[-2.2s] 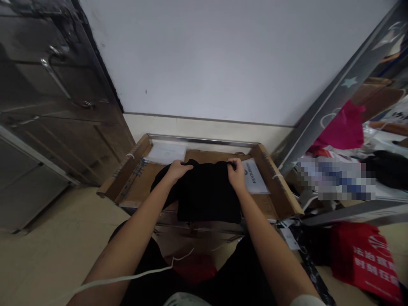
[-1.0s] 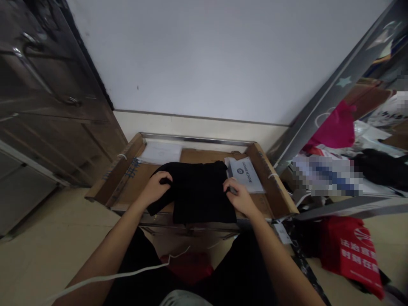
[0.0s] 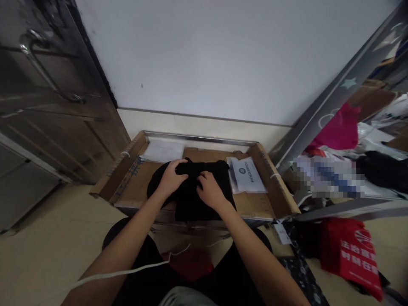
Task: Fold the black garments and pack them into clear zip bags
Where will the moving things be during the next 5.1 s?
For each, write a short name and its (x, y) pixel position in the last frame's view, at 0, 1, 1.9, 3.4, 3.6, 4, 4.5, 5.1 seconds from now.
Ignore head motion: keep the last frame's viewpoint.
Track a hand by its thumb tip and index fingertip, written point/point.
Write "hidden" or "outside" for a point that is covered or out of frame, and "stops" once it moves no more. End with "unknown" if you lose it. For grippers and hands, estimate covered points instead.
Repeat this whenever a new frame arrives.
black garment: (199, 180) (213, 183) (213, 180) (208, 184) (208, 183) (208, 183) (214, 184) (212, 185)
clear zip bag with logo: (164, 150) (164, 150) (164, 150) (164, 150) (165, 150) (170, 148) (202, 165) (200, 171)
left hand: (185, 176)/(188, 162) (218, 178)/(220, 174) (208, 171)/(205, 166) (159, 158)/(161, 156) (160, 154)/(161, 153) (166, 140)/(166, 138) (196, 165)/(197, 165) (203, 174)/(203, 175)
right hand: (200, 186)/(194, 181) (232, 182)/(231, 179) (236, 168)/(219, 177) (216, 179)/(213, 178) (215, 178)/(212, 177) (213, 178)/(213, 177) (217, 177)/(220, 172) (214, 178)/(217, 173)

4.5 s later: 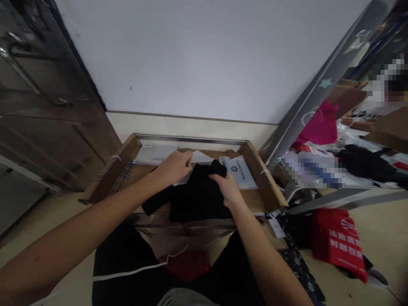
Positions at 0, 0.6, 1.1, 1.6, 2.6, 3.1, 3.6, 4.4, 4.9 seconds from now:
black garment: (207, 183) (205, 184) (202, 186) (201, 188) (195, 177) (188, 186) (195, 184) stops
clear zip bag with logo: (193, 164) (190, 170) (186, 179) (192, 182) (189, 181) (189, 187) (194, 185) stops
left hand: (188, 165)/(190, 165) (195, 173)/(195, 174) (197, 178)/(196, 178) (200, 183)/(199, 181) (185, 165)/(192, 159) (190, 176)/(203, 180) (193, 195)/(199, 188) (189, 179)/(195, 175) (182, 170)/(178, 162)
right hand: (209, 175)/(212, 171) (206, 177)/(209, 171) (202, 172)/(201, 174) (198, 175)/(195, 176) (213, 179)/(217, 155) (205, 184)/(204, 171) (211, 174)/(209, 174) (219, 170)/(218, 173) (224, 169)/(223, 171)

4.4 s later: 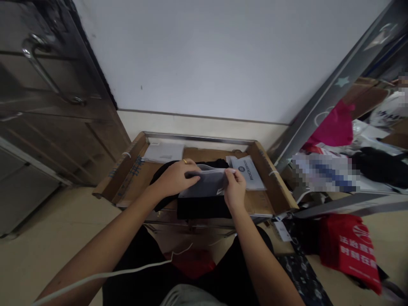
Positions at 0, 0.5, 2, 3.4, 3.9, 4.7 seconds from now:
black garment: (204, 184) (204, 182) (197, 182) (196, 182) (196, 182) (200, 191)
clear zip bag with logo: (204, 183) (204, 181) (197, 182) (196, 182) (196, 182) (200, 191)
left hand: (198, 177)/(204, 174) (191, 168)/(187, 160) (172, 184)/(176, 187) (198, 182)/(204, 173) (198, 184)/(203, 174) (170, 174)/(173, 172)
right hand: (227, 170)/(226, 173) (232, 169)/(230, 170) (228, 190)/(223, 189) (203, 183)/(204, 172) (204, 183)/(209, 172) (199, 183)/(201, 178)

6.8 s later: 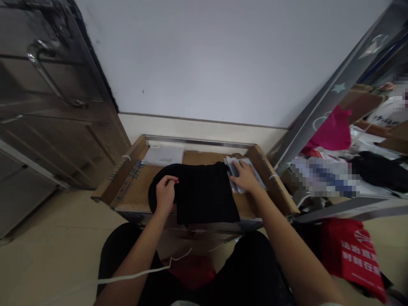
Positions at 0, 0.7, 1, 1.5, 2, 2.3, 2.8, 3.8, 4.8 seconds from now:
left hand: (174, 181)/(177, 180) (174, 181)/(177, 180) (174, 182)/(177, 180) (164, 180)/(163, 173) (157, 183)/(156, 179) (161, 176)/(158, 179) (193, 171)/(188, 171) (184, 163)/(183, 163) (165, 183)/(166, 182)
right hand: (232, 176)/(233, 162) (228, 168)/(233, 157) (225, 168)/(228, 158) (212, 178)/(209, 170) (221, 164)/(216, 160) (220, 163)/(215, 162) (221, 161)/(215, 160) (226, 157)/(221, 155) (237, 183)/(228, 184)

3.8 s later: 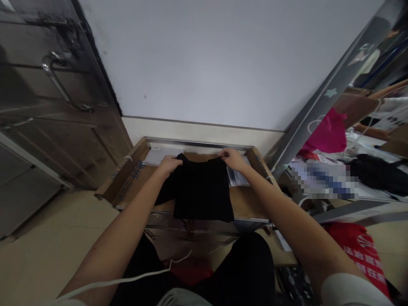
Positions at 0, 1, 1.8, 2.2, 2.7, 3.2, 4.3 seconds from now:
left hand: (182, 164)/(181, 163) (164, 183)/(165, 181) (171, 183)/(169, 184) (176, 179)/(179, 177) (174, 192)/(175, 173) (176, 195)/(176, 190) (178, 188)/(179, 174)
right hand: (224, 158)/(219, 157) (233, 184)/(224, 185) (204, 193)/(195, 184) (192, 197)/(187, 189) (212, 185)/(208, 181) (205, 195)/(203, 192) (220, 186)/(214, 179)

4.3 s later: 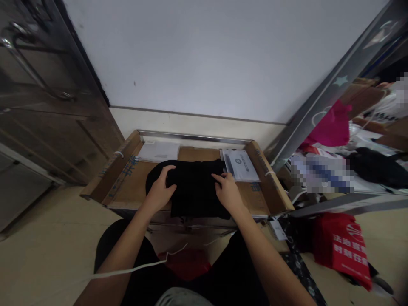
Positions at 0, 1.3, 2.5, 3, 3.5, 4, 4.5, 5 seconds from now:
black garment: (196, 184) (195, 180) (209, 180) (207, 182) (208, 174) stops
left hand: (174, 185)/(175, 170) (181, 185)/(183, 169) (216, 180)/(217, 172) (206, 177)/(200, 178) (199, 165)/(198, 162) (208, 183)/(208, 178) (158, 158)/(162, 153) (156, 155)/(157, 155)
right hand: (219, 183)/(213, 175) (198, 193)/(195, 179) (222, 188)/(220, 176) (222, 188)/(219, 177) (232, 166)/(215, 169) (214, 164)/(205, 166) (213, 172)/(210, 169) (213, 172)/(210, 170)

